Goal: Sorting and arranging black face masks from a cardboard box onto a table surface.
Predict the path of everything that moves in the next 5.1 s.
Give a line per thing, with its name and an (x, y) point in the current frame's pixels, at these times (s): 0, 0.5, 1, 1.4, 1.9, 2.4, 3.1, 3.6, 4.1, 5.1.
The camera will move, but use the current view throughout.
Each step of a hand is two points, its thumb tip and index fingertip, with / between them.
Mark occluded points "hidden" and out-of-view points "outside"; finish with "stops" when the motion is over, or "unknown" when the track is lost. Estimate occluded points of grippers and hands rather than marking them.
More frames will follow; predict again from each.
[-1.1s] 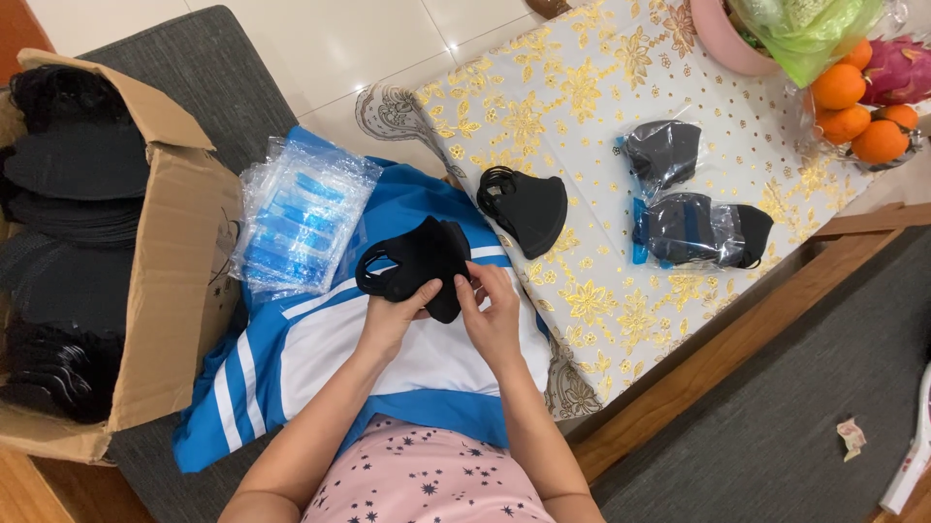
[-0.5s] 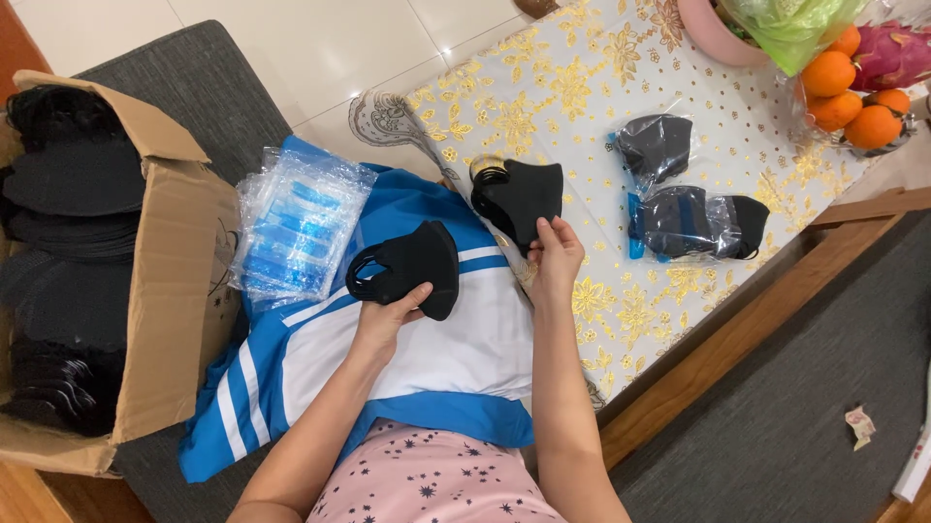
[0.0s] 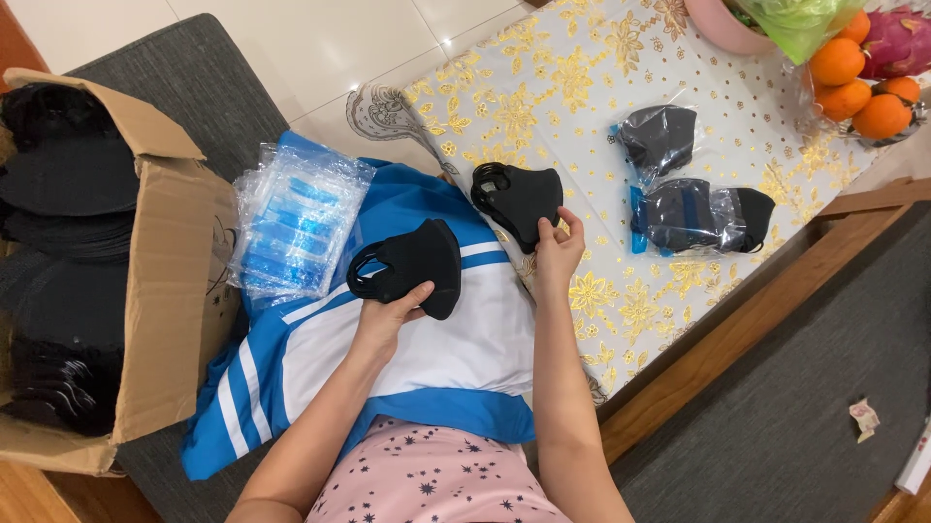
stack of black face masks: (410, 267) (413, 269) (419, 270) (431, 273) (431, 282) (423, 276) (412, 270) (405, 263) (407, 262) (424, 273)
black face mask: hidden hidden hidden hidden hidden hidden (434, 249) (523, 196) stops
left hand: (435, 285)/(418, 270) (437, 284)/(421, 268) (440, 285)/(429, 271) (452, 297)/(444, 280) (454, 302)/(445, 284) (446, 294)/(434, 279) (434, 282)/(420, 267) (432, 279)/(414, 263) (431, 282)/(414, 264) (444, 291)/(436, 275)
right hand: (542, 221)/(556, 211) (542, 223)/(562, 212) (543, 228)/(549, 218) (471, 271)/(487, 233) (465, 259)/(473, 223) (455, 268)/(454, 259) (478, 257)/(478, 244) (545, 218)/(550, 210) (542, 224)/(557, 210) (462, 270)/(475, 231)

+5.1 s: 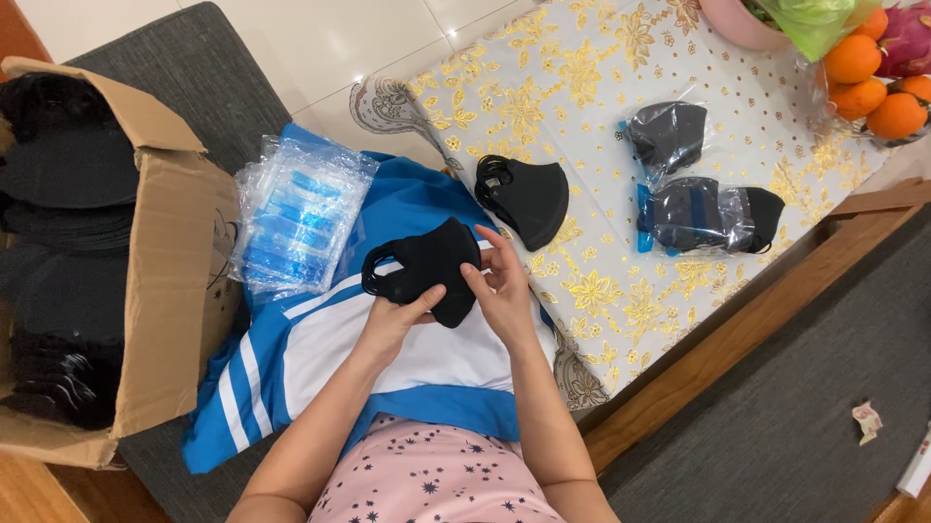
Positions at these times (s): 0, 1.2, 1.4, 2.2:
stack of black face masks: (426, 269) (425, 279) (422, 274) (404, 258)
left hand: (447, 287)/(439, 271) (450, 292)/(442, 281) (447, 289)/(439, 279) (423, 280)/(412, 257)
right hand: (465, 266)/(478, 227) (469, 257)/(462, 237) (459, 265)/(460, 250) (542, 214)/(549, 216)

